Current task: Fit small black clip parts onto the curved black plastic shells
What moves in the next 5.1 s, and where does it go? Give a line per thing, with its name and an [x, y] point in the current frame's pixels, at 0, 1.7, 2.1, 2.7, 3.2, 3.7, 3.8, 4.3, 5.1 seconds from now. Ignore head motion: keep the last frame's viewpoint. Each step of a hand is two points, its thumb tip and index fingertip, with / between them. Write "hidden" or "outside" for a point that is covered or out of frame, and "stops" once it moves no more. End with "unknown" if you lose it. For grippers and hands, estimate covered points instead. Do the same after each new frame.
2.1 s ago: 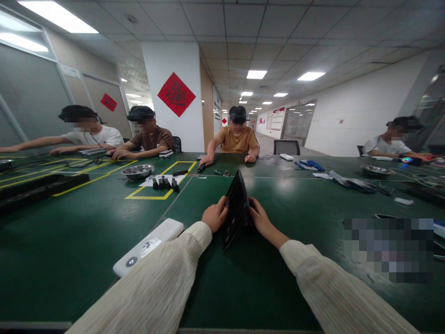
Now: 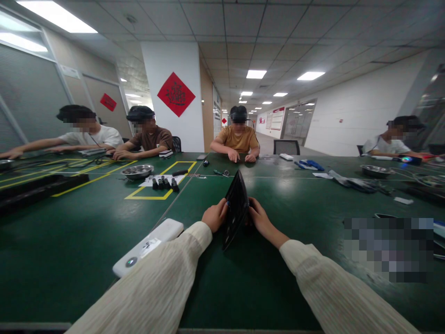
curved black plastic shell: [236, 208] [226, 212] [227, 217] [228, 222] [236, 218] [231, 209] [230, 209] [259, 206] [315, 201]
small black clip: hidden [251, 201] [248, 200] [235, 201] [237, 198] [230, 194] [231, 194] [259, 191] [315, 188]
right hand: [246, 205]/[242, 198] [245, 203]/[247, 192] [244, 203]/[245, 195] [235, 207]/[231, 195] [209, 241]/[210, 224] [205, 234]/[201, 222] [204, 235]/[201, 220] [233, 215]/[232, 208] [293, 201]/[288, 197]

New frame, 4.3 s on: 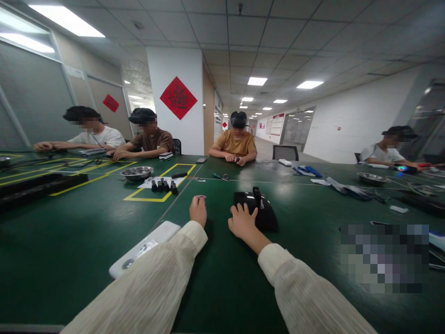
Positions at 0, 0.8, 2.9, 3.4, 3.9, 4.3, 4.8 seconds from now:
curved black plastic shell: [257, 211] [313, 207] [324, 208] [322, 208] [318, 207] stops
small black clip: [257, 196] [313, 194] [327, 194] [298, 195] [264, 197] [228, 199] [214, 204]
small metal screw: [203, 197] [207, 199] [215, 202] [212, 201] [213, 201] [212, 198] hidden
left hand: [202, 198]/[206, 199] [206, 201]/[210, 202] [213, 203]/[216, 206] [210, 203]/[214, 205] [212, 202]/[215, 205] [211, 201]/[211, 197] [217, 204]/[217, 203]
right hand: [231, 219]/[231, 212] [291, 207]/[286, 203] [311, 198]/[319, 201] unknown

